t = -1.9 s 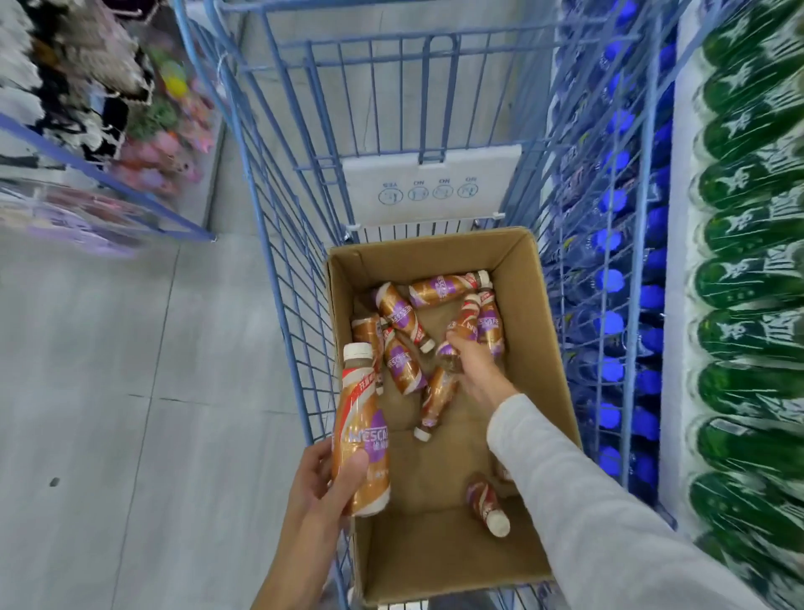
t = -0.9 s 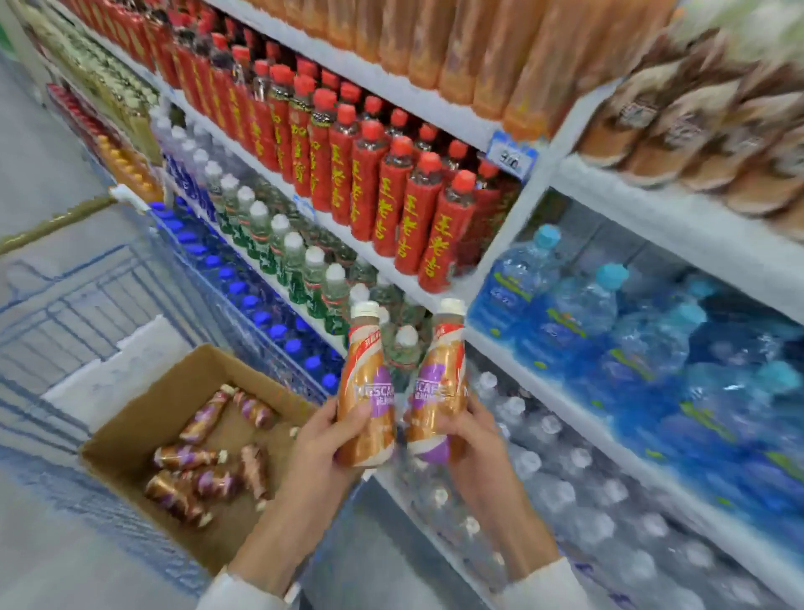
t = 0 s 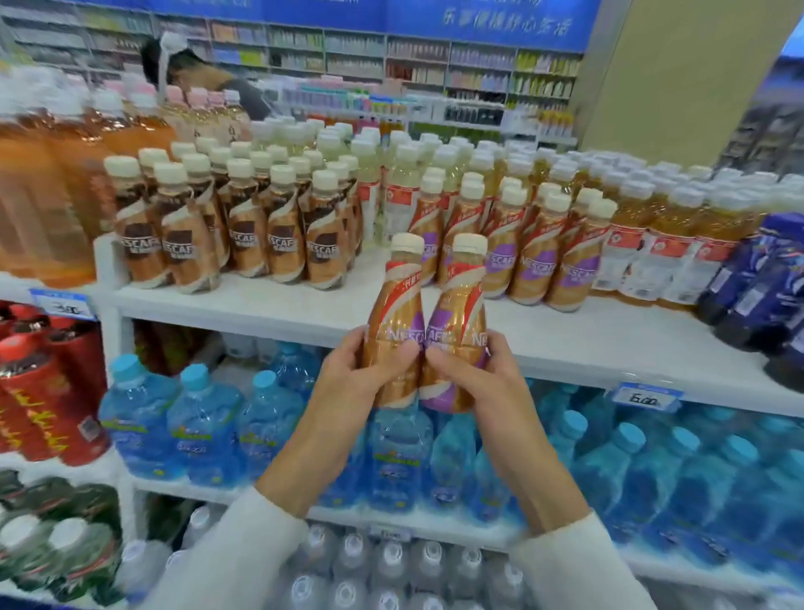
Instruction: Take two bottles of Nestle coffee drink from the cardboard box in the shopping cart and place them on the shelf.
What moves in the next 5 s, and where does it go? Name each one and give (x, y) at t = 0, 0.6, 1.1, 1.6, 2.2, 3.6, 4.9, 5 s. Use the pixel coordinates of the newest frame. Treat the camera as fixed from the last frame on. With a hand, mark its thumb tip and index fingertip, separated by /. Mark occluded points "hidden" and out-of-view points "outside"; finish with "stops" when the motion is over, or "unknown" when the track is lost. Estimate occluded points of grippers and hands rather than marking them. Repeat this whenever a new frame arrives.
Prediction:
Nescafe coffee bottle with purple label: (396, 325) (417, 263) (419, 262) (417, 264) (420, 260) (421, 250) hidden hidden
Nescafe coffee bottle with purple label: (456, 327) (468, 273) (467, 272) (465, 272) (466, 269) (462, 257) hidden hidden
left hand: (420, 350)/(408, 334) (436, 299)/(414, 262) (442, 302)/(399, 269) (430, 309)/(412, 267) (430, 307)/(403, 278) (430, 290)/(392, 267) outside outside
right hand: (426, 357)/(447, 329) (437, 303)/(473, 271) (437, 306)/(481, 276) (439, 311)/(474, 277) (443, 307)/(479, 280) (443, 306)/(480, 281) outside outside

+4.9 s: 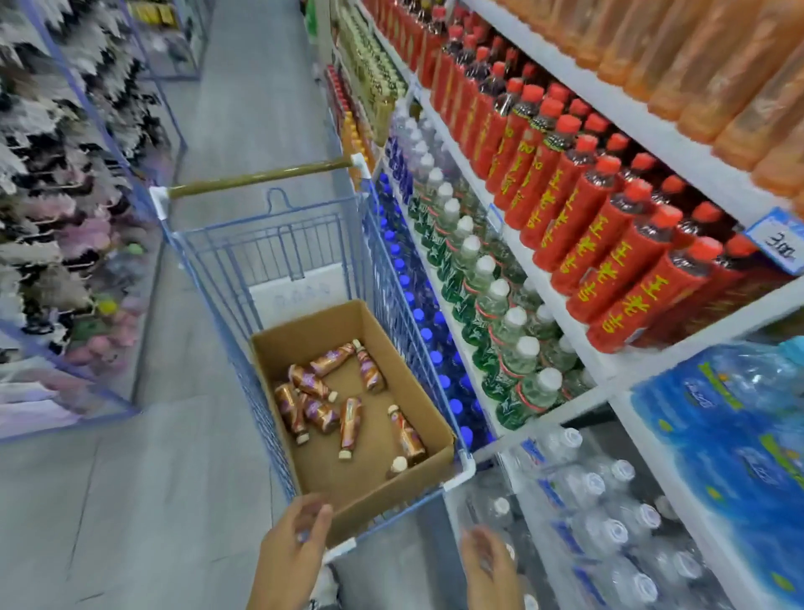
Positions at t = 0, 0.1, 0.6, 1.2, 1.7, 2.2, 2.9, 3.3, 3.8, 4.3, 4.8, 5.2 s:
Nescafe coffee bottle with purple label: (349, 425) (349, 425) (349, 425) (350, 421) (337, 424) (307, 460) (322, 475) (309, 422) (379, 375) outside hidden hidden
Nescafe coffee bottle with purple label: (407, 434) (407, 434) (407, 434) (407, 434) (407, 434) (398, 423) (384, 449) (377, 406) (469, 397) outside hidden hidden
left hand: (330, 503)/(331, 498) (316, 489)/(318, 486) (338, 389)/(353, 398) (353, 387)/(346, 414) (344, 400)/(349, 406) (322, 435)/(316, 449) (336, 451)/(326, 468) (324, 419)/(316, 414) (392, 415)/(400, 386) outside unknown
right hand: (455, 542)/(460, 530) (441, 511)/(448, 503) (407, 418)/(409, 416) (417, 437)/(419, 431) (386, 390)/(385, 390) (388, 420)/(396, 419) (376, 446)/(386, 439) (364, 393)/(372, 390) (471, 399)/(468, 395) outside unknown

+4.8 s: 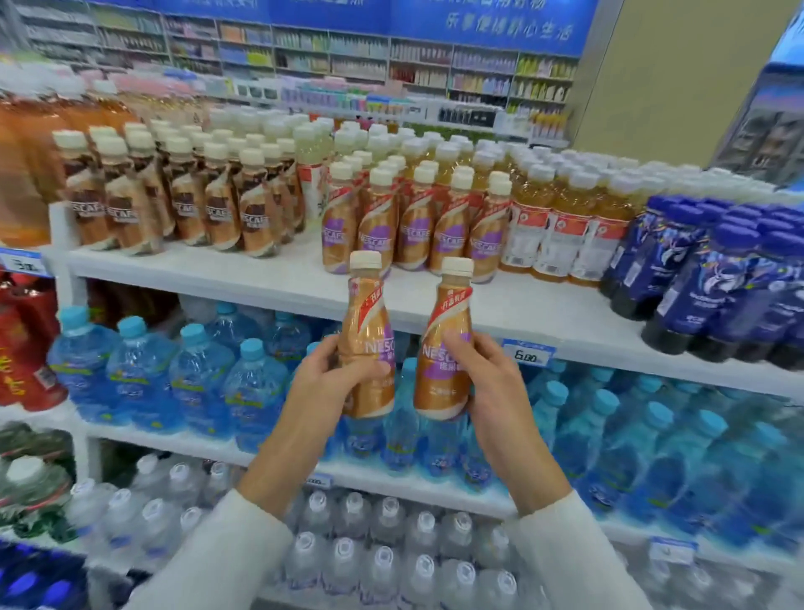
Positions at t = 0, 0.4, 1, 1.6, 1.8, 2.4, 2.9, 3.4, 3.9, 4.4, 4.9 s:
Nescafe coffee bottle with purple label: (367, 340) (424, 250) (427, 254) (434, 258) (431, 258) (415, 241) (416, 239) (419, 241) (419, 241) (419, 241) hidden
Nescafe coffee bottle with purple label: (446, 342) (486, 251) (478, 256) (476, 254) (473, 253) (450, 236) (451, 235) (455, 235) (455, 235) hidden hidden
left hand: (392, 364)/(382, 344) (448, 276)/(431, 251) (455, 287)/(409, 251) (446, 290)/(415, 255) (440, 284)/(407, 250) (425, 265)/(398, 246) (423, 266)/(396, 248) (422, 270)/(396, 252) (363, 359)/(354, 344) outside/(132, 596) outside
right hand: (446, 332)/(442, 330) (479, 247)/(485, 240) (459, 279)/(490, 256) (454, 289)/(482, 265) (452, 290)/(478, 265) (434, 270)/(457, 251) (434, 269)/(459, 250) (434, 276)/(461, 256) (422, 377)/(431, 351) (265, 568)/(271, 539) outside

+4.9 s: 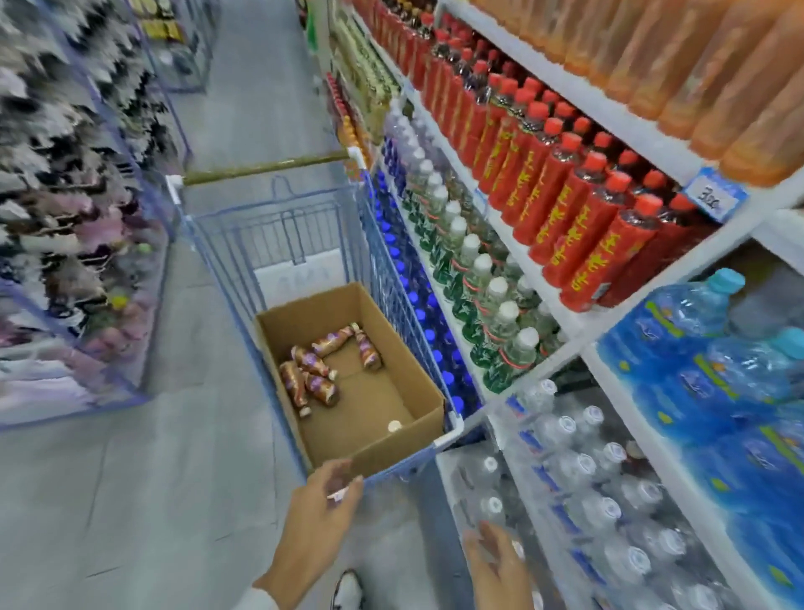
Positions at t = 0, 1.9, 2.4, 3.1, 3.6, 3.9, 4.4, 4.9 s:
Nescafe coffee bottle with purple label: (320, 387) hidden hidden (283, 384) (321, 366) (385, 386) (587, 555) outside
Nescafe coffee bottle with purple label: (333, 341) (333, 341) (336, 339) (342, 335) (404, 374) (483, 433) outside outside

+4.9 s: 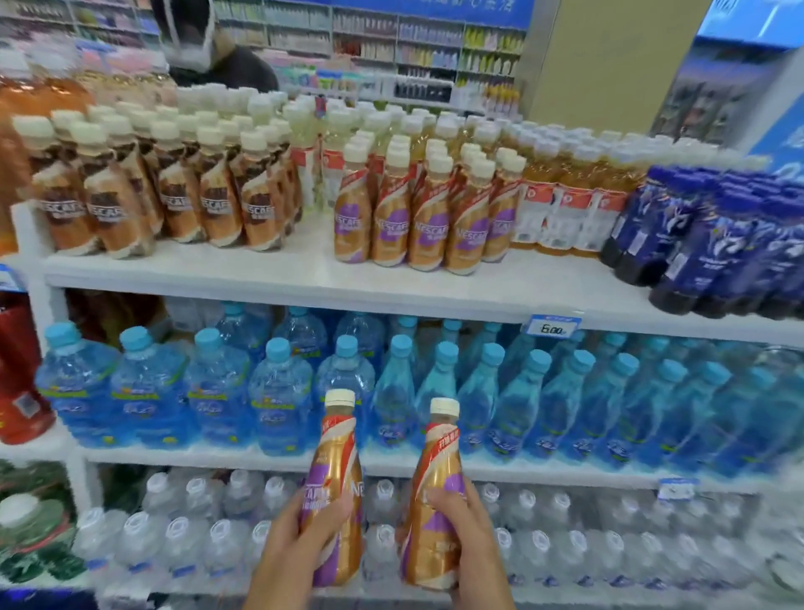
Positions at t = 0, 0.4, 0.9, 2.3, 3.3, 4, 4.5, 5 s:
Nescafe coffee bottle with purple label: (334, 493) (382, 413) (448, 233) (431, 239) (344, 229) stops
Nescafe coffee bottle with purple label: (435, 497) (475, 434) (550, 244) (526, 234) (512, 226) (512, 223) (517, 222) hidden
left hand: (368, 496)/(348, 478) (405, 428)/(396, 407) (481, 247)/(461, 233) (460, 272)/(417, 245) (372, 260)/(330, 235) (375, 257)/(331, 234) (348, 308)/(320, 285) outside
right hand: (418, 517)/(419, 474) (461, 451)/(457, 422) (529, 252)/(539, 237) (499, 269)/(526, 245) (489, 259)/(520, 235) (485, 257)/(517, 235) (475, 311)/(489, 282) (307, 562)/(300, 535)

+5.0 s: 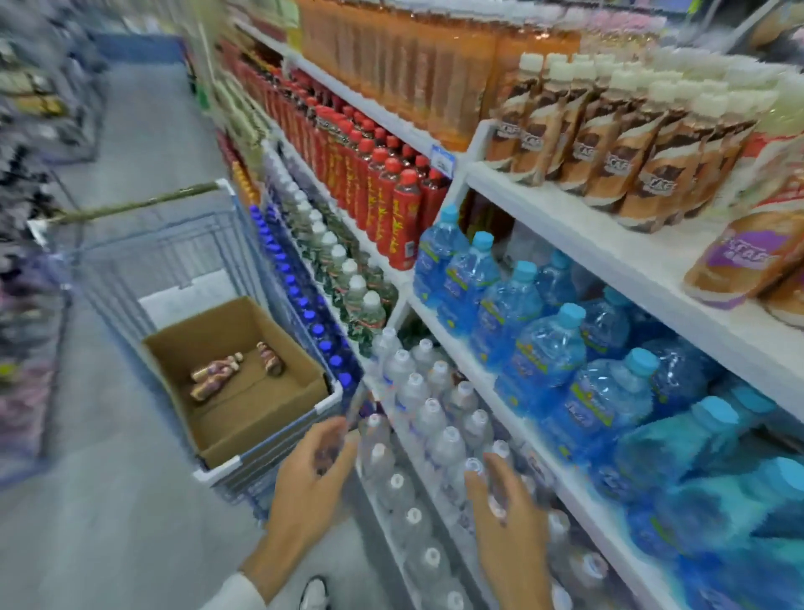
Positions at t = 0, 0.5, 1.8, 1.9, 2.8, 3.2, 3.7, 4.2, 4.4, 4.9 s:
Nescafe coffee bottle with purple label: (214, 382) (214, 382) (208, 367) (212, 375) (198, 381) (183, 359) (152, 305) (190, 267) (265, 280) (509, 378)
Nescafe coffee bottle with purple label: (270, 360) (270, 360) (270, 360) (270, 360) (258, 365) (244, 365) (230, 293) (290, 282) (357, 307) (630, 479)
left hand: (349, 445)/(345, 429) (179, 451)/(174, 438) (210, 377)/(190, 380) (214, 386)/(191, 384) (211, 365)/(203, 392) (195, 350)/(179, 371) (171, 304)/(167, 321) (219, 272)/(221, 283) (287, 285)/(289, 296) (543, 400)/(523, 398)
right hand: (456, 477)/(466, 457) (300, 438)/(311, 420) (252, 343)/(261, 341) (256, 346)/(264, 343) (247, 373)/(264, 363) (227, 362)/(242, 369) (204, 289)/(219, 299) (246, 282)/(279, 281) (307, 307)/(344, 302) (561, 481)/(593, 463)

